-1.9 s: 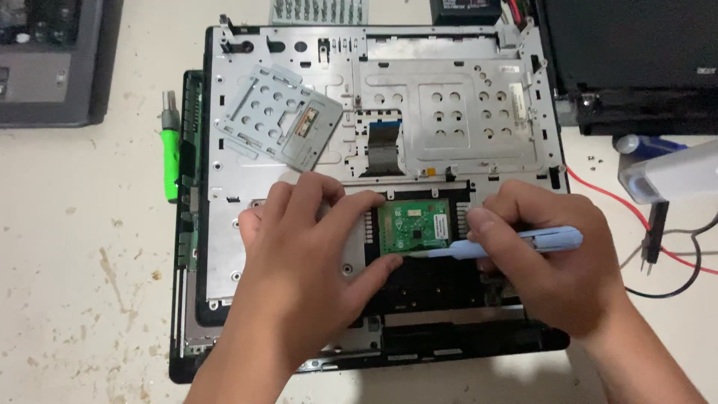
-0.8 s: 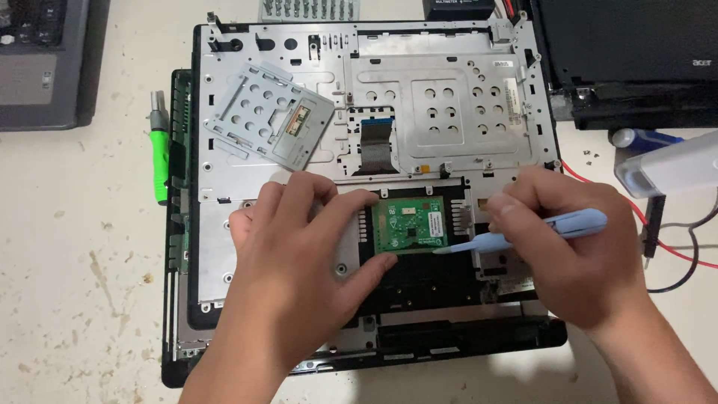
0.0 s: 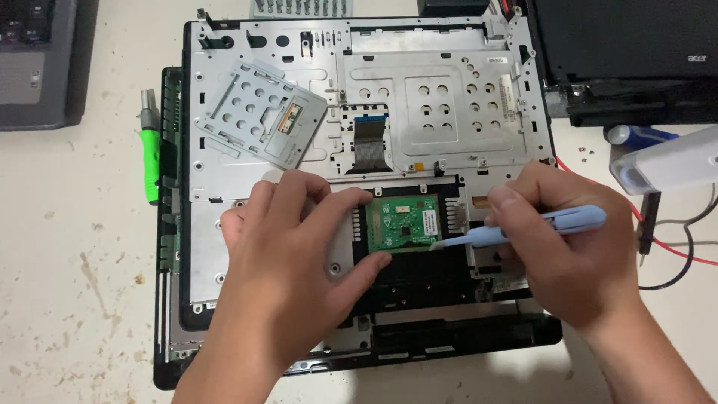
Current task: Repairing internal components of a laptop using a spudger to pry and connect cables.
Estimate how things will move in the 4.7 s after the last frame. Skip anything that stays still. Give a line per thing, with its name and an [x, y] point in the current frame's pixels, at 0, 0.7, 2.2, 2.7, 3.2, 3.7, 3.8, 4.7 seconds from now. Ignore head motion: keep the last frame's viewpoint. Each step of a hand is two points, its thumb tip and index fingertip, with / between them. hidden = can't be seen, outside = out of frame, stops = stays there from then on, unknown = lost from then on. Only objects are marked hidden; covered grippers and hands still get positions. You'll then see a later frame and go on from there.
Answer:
light blue pry tool with metal blade: [516, 231] [522, 228] [413, 242] [396, 234] [404, 237] [390, 239] [391, 239] [452, 229]
left hand: [379, 258]/[366, 200] [382, 259]/[367, 200] [386, 250]/[409, 220] [367, 227]/[379, 208] [398, 246]/[388, 227] [366, 230]/[370, 219] [365, 231]/[368, 220] [385, 258]/[382, 235]
right hand: [502, 198]/[499, 233] [512, 195]/[510, 236] [437, 275]/[427, 261] [426, 278]/[445, 250] [432, 257]/[450, 241] [421, 270]/[446, 251] [423, 269]/[451, 252] [577, 210]/[571, 184]

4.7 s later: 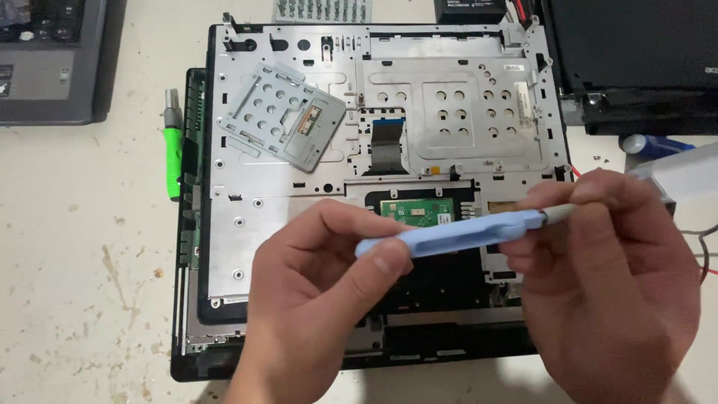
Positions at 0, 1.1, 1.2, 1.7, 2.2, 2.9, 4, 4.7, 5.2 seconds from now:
light blue pry tool with metal blade: [462, 233] [499, 235] [496, 234] [485, 244] [483, 245] [501, 259] [469, 260] [468, 261] [513, 258]
left hand: [395, 261]/[392, 238] [423, 270]/[431, 232] [422, 269]/[429, 231] [420, 267]/[428, 231] [410, 271]/[429, 234] [439, 266]/[440, 236] [430, 261]/[428, 259] [431, 263]/[438, 258] [430, 259]/[425, 258]
right hand: [590, 218]/[584, 192] [511, 241]/[490, 220] [504, 247]/[479, 229] [507, 255]/[476, 243] [496, 263]/[473, 246] [480, 265]/[471, 252] [478, 271]/[465, 257] [492, 280]/[462, 264] [480, 275]/[449, 264]

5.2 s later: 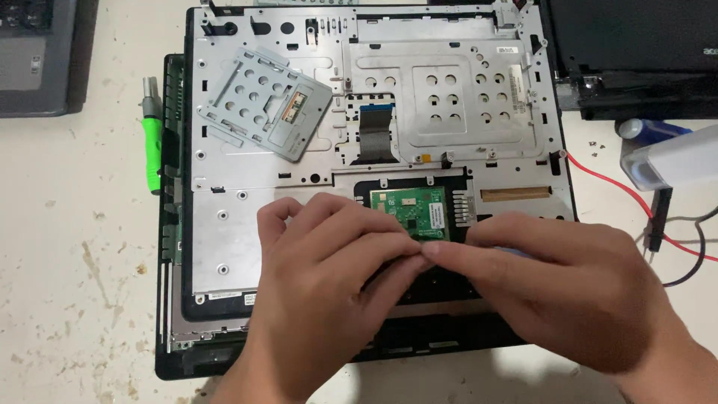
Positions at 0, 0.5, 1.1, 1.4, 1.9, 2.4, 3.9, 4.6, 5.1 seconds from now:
light blue pry tool with metal blade: [507, 252] [506, 226] [499, 225] [497, 226] [499, 227] [507, 240] [499, 243] [501, 251] [512, 253]
left hand: [421, 255]/[416, 254] [400, 249]/[408, 234] stops
right hand: [474, 270]/[441, 260] [493, 259]/[455, 243] [488, 259]/[448, 244] [484, 263]/[446, 247] [488, 259]/[452, 246] [502, 252]/[469, 239] [481, 260]/[451, 247] [484, 265]/[453, 252] [488, 258]/[460, 244]

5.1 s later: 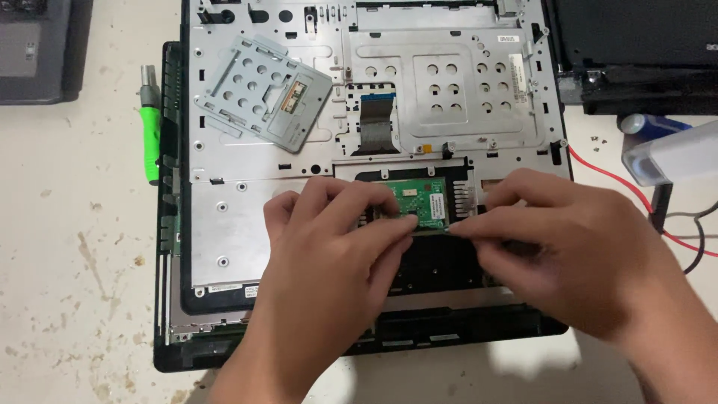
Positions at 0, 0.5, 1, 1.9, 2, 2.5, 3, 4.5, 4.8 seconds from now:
light blue pry tool with metal blade: [516, 244] [503, 242] [510, 245] [534, 242] [525, 247] [506, 248] hidden [487, 222] [489, 221]
left hand: [403, 242]/[415, 228] [403, 242]/[415, 228] [405, 242]/[415, 230] [404, 245]/[417, 232] [406, 245]/[416, 233] [404, 243]/[417, 230] [404, 244]/[415, 235] [385, 244]/[396, 227] [383, 243]/[394, 226]
right hand: [492, 249]/[463, 235] [474, 252]/[447, 238] [481, 253]/[451, 238] [506, 258]/[478, 237] [494, 261]/[465, 243] [480, 253]/[448, 240] [461, 247]/[438, 243] [451, 239]/[422, 238] [458, 237]/[430, 238]

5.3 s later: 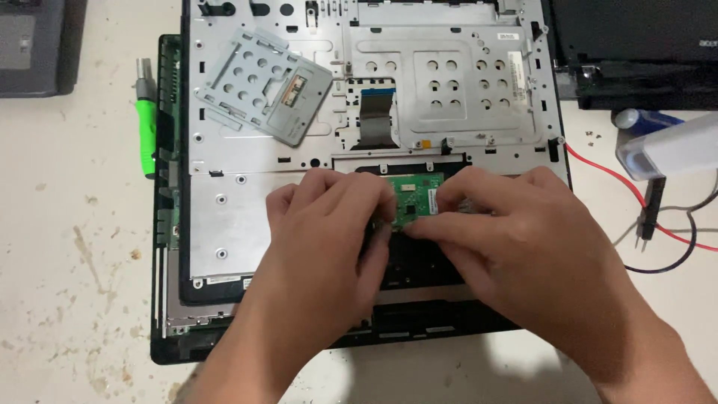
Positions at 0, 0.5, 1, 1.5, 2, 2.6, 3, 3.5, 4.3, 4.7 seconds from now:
light blue pry tool with metal blade: [485, 214] hidden hidden hidden hidden [502, 237] [477, 203] [514, 183] [469, 180] [463, 180]
left hand: [384, 235]/[393, 222] [377, 236]/[389, 221] [383, 239]/[393, 223] [383, 235]/[392, 220] [382, 236]/[395, 217] [382, 239]/[401, 210] [386, 240]/[409, 212] [386, 233]/[406, 209] [403, 198]/[407, 186] [396, 191]/[401, 185]
right hand: [445, 235]/[419, 235] [453, 238]/[429, 234] [445, 238]/[423, 234] [445, 240]/[419, 234] [445, 237]/[422, 234] [475, 235]/[456, 227] [453, 231]/[430, 233] [474, 217]/[454, 215] [483, 189]/[466, 178] [478, 186]/[462, 181]

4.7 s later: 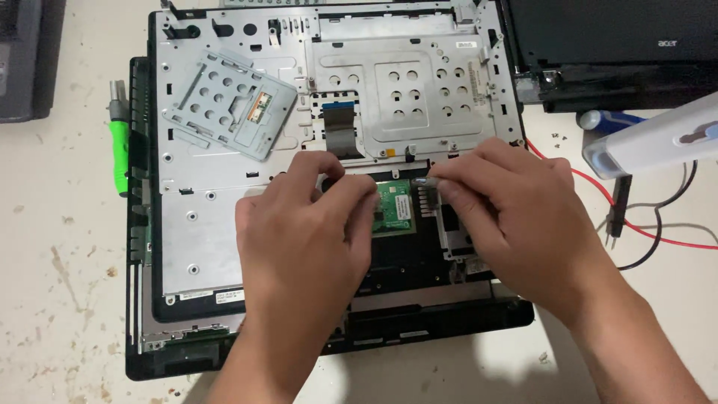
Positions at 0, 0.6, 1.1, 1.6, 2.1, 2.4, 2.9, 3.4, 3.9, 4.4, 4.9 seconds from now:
light blue pry tool with metal blade: [432, 183] [435, 182] [433, 180] [433, 181] [474, 191] [479, 228] [454, 239] [460, 244] [476, 244] [470, 248] [466, 251]
left hand: [366, 197]/[370, 191] [375, 200]/[371, 193] [374, 207]/[374, 195] [374, 199]/[370, 191] [342, 202]/[340, 181] [345, 253]/[353, 228] [371, 286]/[363, 231] [381, 288]/[374, 225] [389, 295]/[386, 225] stops
right hand: [446, 188]/[432, 184] [450, 191]/[430, 181] [449, 188]/[431, 183] [452, 190]/[432, 181] [459, 195]/[437, 179] [465, 237]/[441, 225] [443, 245]/[417, 233] [443, 243]/[420, 235] [459, 246]/[439, 239] [452, 249]/[432, 240] [445, 250]/[428, 236]

